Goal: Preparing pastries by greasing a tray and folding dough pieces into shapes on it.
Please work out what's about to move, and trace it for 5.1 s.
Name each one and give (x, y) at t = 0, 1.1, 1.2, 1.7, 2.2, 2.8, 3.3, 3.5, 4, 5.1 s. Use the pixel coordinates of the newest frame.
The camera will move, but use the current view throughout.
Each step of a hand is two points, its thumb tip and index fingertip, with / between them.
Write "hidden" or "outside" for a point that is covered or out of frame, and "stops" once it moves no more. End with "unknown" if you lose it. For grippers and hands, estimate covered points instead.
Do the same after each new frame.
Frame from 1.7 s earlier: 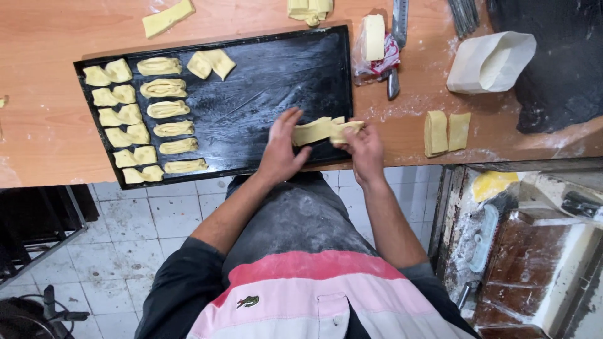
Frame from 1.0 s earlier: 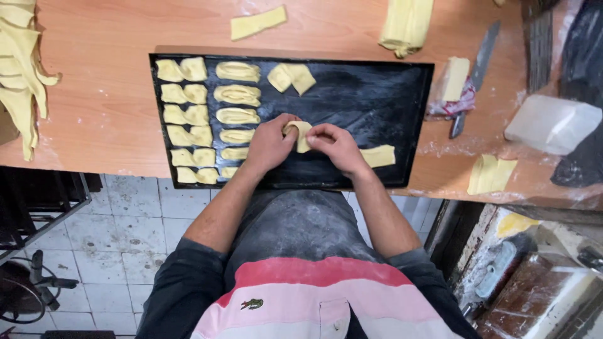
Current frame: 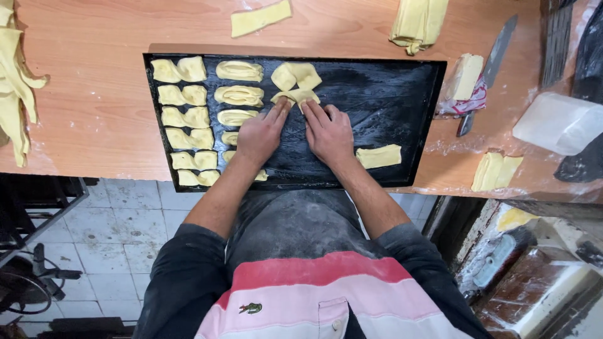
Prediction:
yellow dough strip: (379, 156) (376, 160) (376, 160) (379, 158) (404, 187) (299, 148) (290, 117) (292, 117) (292, 127) (290, 125)
yellow dough strip: hidden hidden hidden hidden (375, 157) (375, 157) (375, 157) (375, 157) (375, 157) (298, 156)
left hand: (275, 123)/(286, 103) (349, 165)/(348, 156) (348, 165)/(349, 157) (361, 164)/(355, 155) (390, 204)/(406, 176) (289, 145)/(293, 131) (286, 118)/(274, 110) (279, 127)/(278, 119) (279, 144)/(284, 131) (287, 158)/(286, 145)
right hand: (308, 124)/(304, 103) (374, 167)/(375, 162) (375, 167)/(375, 162) (394, 157)/(387, 152) (391, 194)/(400, 172) (306, 156)/(306, 151) (299, 126)/(302, 119) (300, 135)/(298, 125) (349, 150)/(354, 134) (308, 163)/(306, 157)

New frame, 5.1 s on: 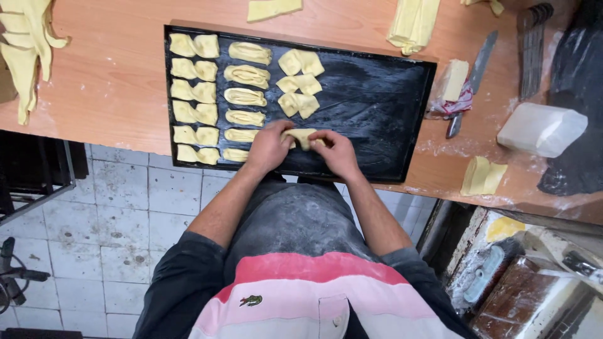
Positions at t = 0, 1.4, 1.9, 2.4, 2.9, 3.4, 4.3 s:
yellow dough strip: (301, 137) (293, 121) stops
yellow dough strip: (476, 176) (476, 176) (476, 176) (471, 155) (402, 146) (310, 154) (295, 146)
yellow dough strip: hidden hidden hidden hidden (398, 148) (359, 143) (375, 155)
left hand: (291, 136)/(291, 125) (274, 140)/(282, 128) (307, 155)/(312, 146) (421, 182)/(426, 174) (396, 149)/(389, 138) (311, 151)/(307, 137) (288, 145)/(283, 139)
right hand: (311, 144)/(309, 139) (307, 148)/(300, 132) (486, 178)/(482, 182) (463, 164)/(473, 169) (403, 155)/(406, 141) (357, 142)/(369, 125) (306, 158)/(303, 151)

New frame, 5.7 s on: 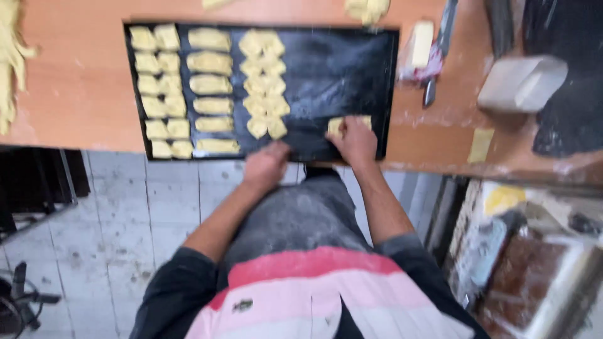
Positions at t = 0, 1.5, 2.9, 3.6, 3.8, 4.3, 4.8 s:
yellow dough strip: (347, 125) (387, 120) (259, 155) (259, 151) (257, 141) stops
left hand: (286, 157)/(288, 151) (339, 135)/(333, 112) (249, 164)/(253, 154) (267, 162)/(265, 153) (306, 138)/(306, 133) (328, 139)/(323, 128) (326, 132)/(329, 124)
right hand: (328, 131)/(347, 126) (410, 112)/(400, 110) (270, 166)/(270, 156) (302, 146)/(307, 144) (333, 121)/(342, 118) (339, 140)/(341, 131) (345, 128)/(341, 123)

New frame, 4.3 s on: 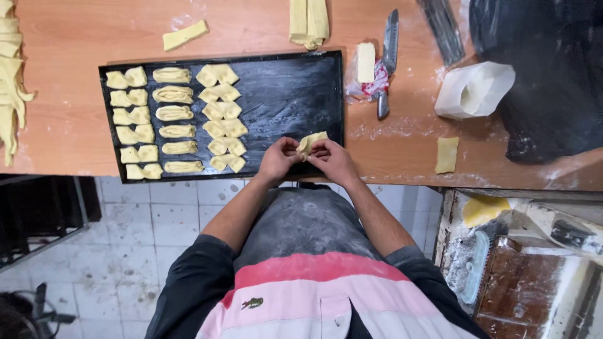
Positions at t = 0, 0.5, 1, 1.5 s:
left hand: (303, 157)/(298, 146) (300, 151)/(303, 142) (301, 145)/(304, 141) (298, 143)/(301, 140)
right hand: (310, 157)/(313, 149) (317, 146)/(314, 141) (309, 149)/(312, 140) (331, 142)/(322, 140)

